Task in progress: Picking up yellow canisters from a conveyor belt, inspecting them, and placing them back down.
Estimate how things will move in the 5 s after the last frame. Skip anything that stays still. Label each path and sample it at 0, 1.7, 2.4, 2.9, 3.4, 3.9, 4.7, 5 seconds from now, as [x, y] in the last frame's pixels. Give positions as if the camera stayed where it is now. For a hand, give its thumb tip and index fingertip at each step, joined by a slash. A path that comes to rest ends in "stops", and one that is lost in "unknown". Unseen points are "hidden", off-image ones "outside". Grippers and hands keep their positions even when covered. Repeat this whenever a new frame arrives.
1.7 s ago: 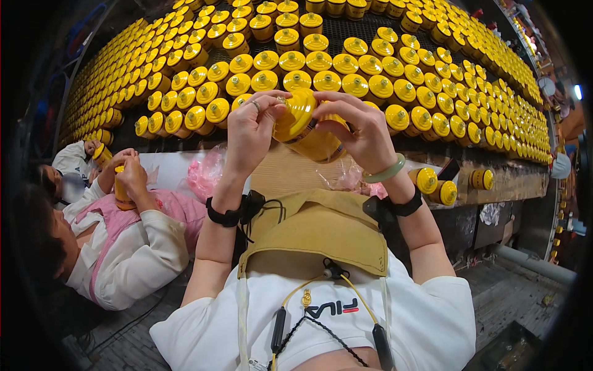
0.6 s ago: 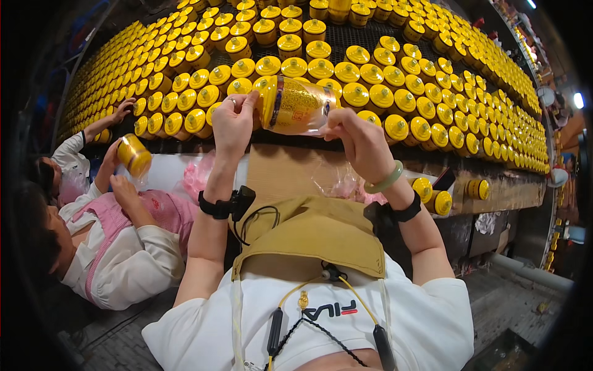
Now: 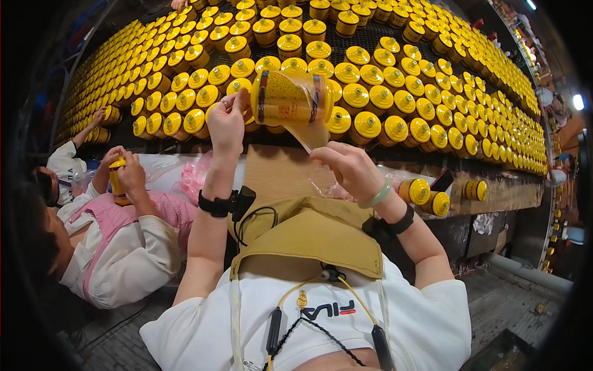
yellow canister: [289, 99] [346, 30] [351, 41] stops
yellow canister: [313, 30] [313, 30] [317, 32] [327, 9] [310, 91] [304, 126] [293, 132] [290, 136]
clear plastic film: [310, 139] [322, 178] [334, 149] hidden hidden hidden hidden hidden
left hand: [242, 91]/[248, 95] [344, 21]/[339, 21] [314, 28]/[311, 27] outside/[299, 0] [279, 73]/[287, 74] [273, 104]/[277, 107] [263, 112]/[268, 114] [260, 115]/[264, 118]
right hand: [333, 165]/[317, 156] [330, 181]/[324, 179] [336, 149]/[336, 144] [364, 114]/[360, 110] [321, 98]/[322, 71] [315, 128]/[317, 105] [310, 131]/[309, 115] [311, 127]/[307, 118]

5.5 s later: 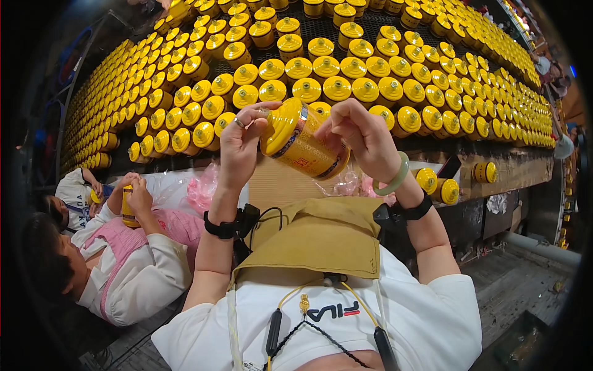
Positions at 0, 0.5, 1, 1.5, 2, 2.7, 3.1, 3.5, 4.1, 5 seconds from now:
yellow canister: [304, 140] [279, 120] [288, 120] [281, 117] [279, 107] [289, 102] [283, 102] [282, 102] [275, 104] [271, 102]
clear plastic film: hidden hidden hidden [303, 118] [296, 145] hidden hidden hidden hidden [345, 124]
left hand: [263, 119]/[272, 120] [232, 114]/[240, 108] [253, 120]/[257, 117] [238, 113]/[246, 113] [233, 113]/[241, 110] [256, 123]/[261, 118] [252, 124]/[255, 115] [249, 122]/[254, 116] [228, 117]/[240, 113] [226, 101]/[234, 99]
right hand: [335, 132]/[332, 127] [359, 112]/[360, 105] [304, 134]/[302, 115] [320, 119]/[317, 114] [315, 151]/[308, 147] [299, 121]/[300, 109] [297, 122]/[297, 114] [291, 122]/[290, 113] [317, 129]/[307, 119] [336, 116]/[339, 102]

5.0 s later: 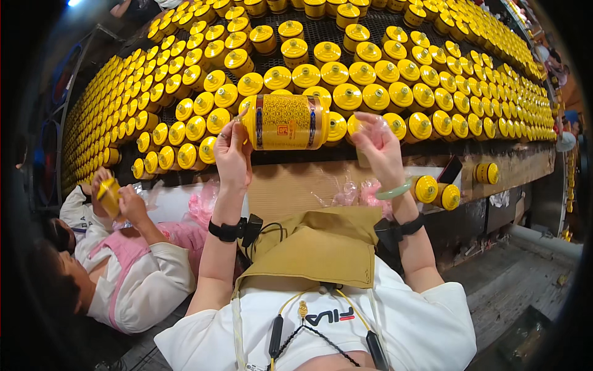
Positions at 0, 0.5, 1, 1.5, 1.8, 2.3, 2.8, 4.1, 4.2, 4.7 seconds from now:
yellow canister: [285, 122] [281, 132] [269, 145] [258, 141] [243, 125] [297, 16] [327, 27] [327, 35] stops
clear plastic film: [365, 144] [348, 123] [332, 134] [322, 148] [360, 139] [345, 193] [348, 199] hidden hidden hidden
left hand: [236, 121]/[244, 119] [231, 139]/[237, 138] [228, 164]/[231, 168] [210, 154]/[215, 145] [196, 141]/[204, 137] [262, 12]/[264, 16] [326, 19]/[321, 19] [289, 30]/[284, 24] [289, 27]/[287, 23] [272, 8]/[270, 9]
right hand: [357, 135]/[358, 119] [321, 149]/[325, 119] [312, 146]/[314, 139] [314, 153]/[311, 152] [345, 145]/[348, 137] [343, 191]/[345, 189] [351, 201]/[351, 201] [329, 185]/[333, 180] [330, 183]/[334, 178] [330, 153]/[332, 148]

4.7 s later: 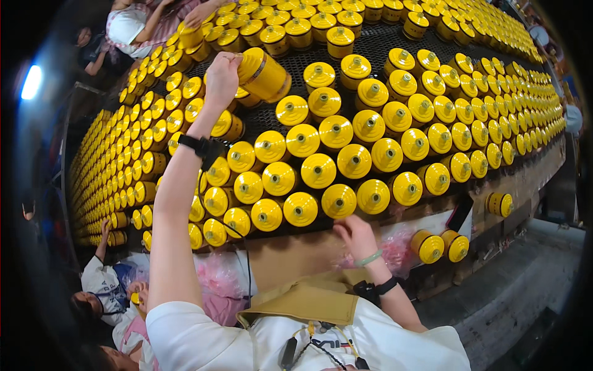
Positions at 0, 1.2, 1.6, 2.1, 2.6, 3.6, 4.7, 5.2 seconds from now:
yellow canister: [263, 75] [270, 324] [266, 324] [269, 314] [259, 295] [211, 232] [263, 115] [258, 117]
clear plastic film: hidden hidden hidden hidden [271, 302] [317, 244] [362, 255] [355, 255]
left hand: [240, 60]/[238, 61] [238, 286]/[250, 284] [234, 288]/[246, 285] [238, 277]/[245, 269] [225, 265]/[228, 260] [176, 230]/[184, 225] [252, 108]/[244, 109] [213, 116]/[212, 116]
right hand: [337, 228]/[339, 221] [283, 319]/[277, 312] [283, 315]/[279, 316] [285, 304]/[282, 304] [296, 298]/[283, 298] [339, 236]/[331, 226] [356, 253]/[362, 251] [358, 253]/[362, 249]

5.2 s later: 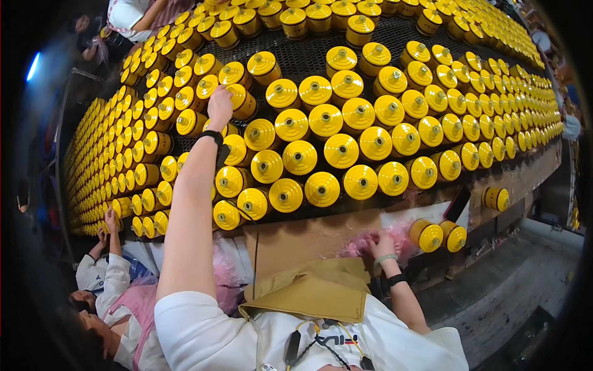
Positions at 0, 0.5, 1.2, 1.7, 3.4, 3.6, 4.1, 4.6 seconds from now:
yellow canister: [239, 100] [260, 169] [276, 292] [270, 292] [258, 275] [263, 271] [257, 267] [256, 263]
left hand: [234, 94]/[232, 95] [203, 151]/[214, 150] [237, 270]/[245, 268] [231, 268]/[239, 267] [225, 270]/[227, 270] [228, 270]/[232, 268] [221, 264]/[221, 262] [226, 268]/[226, 264]
right hand: [372, 240]/[375, 237] [318, 231]/[345, 195] [285, 303]/[278, 292] [283, 302]/[279, 297] [277, 292]/[267, 290] [280, 288]/[273, 288] [281, 284]/[274, 283] [271, 273]/[265, 274]

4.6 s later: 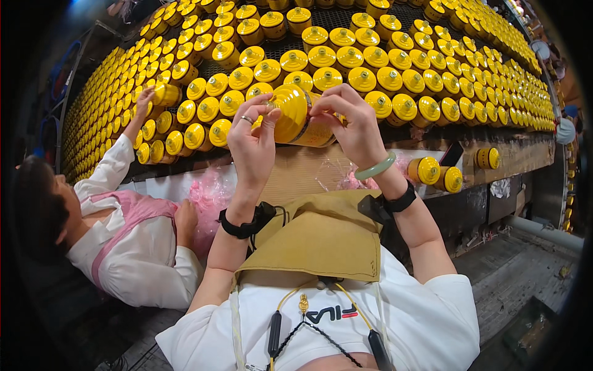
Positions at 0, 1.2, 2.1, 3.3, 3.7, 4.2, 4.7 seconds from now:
yellow canister: [302, 116] [289, 103] [245, 74] [282, 46] stops
yellow canister: [299, 19] [299, 19] [299, 19] [302, 14] [299, 15] [288, 8] [264, 113]
clear plastic film: hidden [302, 140] [341, 140] hidden hidden hidden hidden
left hand: [276, 109]/[273, 112] [244, 108]/[252, 111] [206, 80]/[213, 82] [297, 18]/[292, 13] [296, 16]/[292, 15] [246, 19]/[252, 13] [239, 101]/[246, 101]
right hand: [320, 118]/[317, 111] [325, 165]/[307, 153] [361, 148]/[361, 145] [329, 143]/[330, 138] [326, 144]/[327, 140] [339, 104]/[342, 101] [282, 133]/[279, 101]

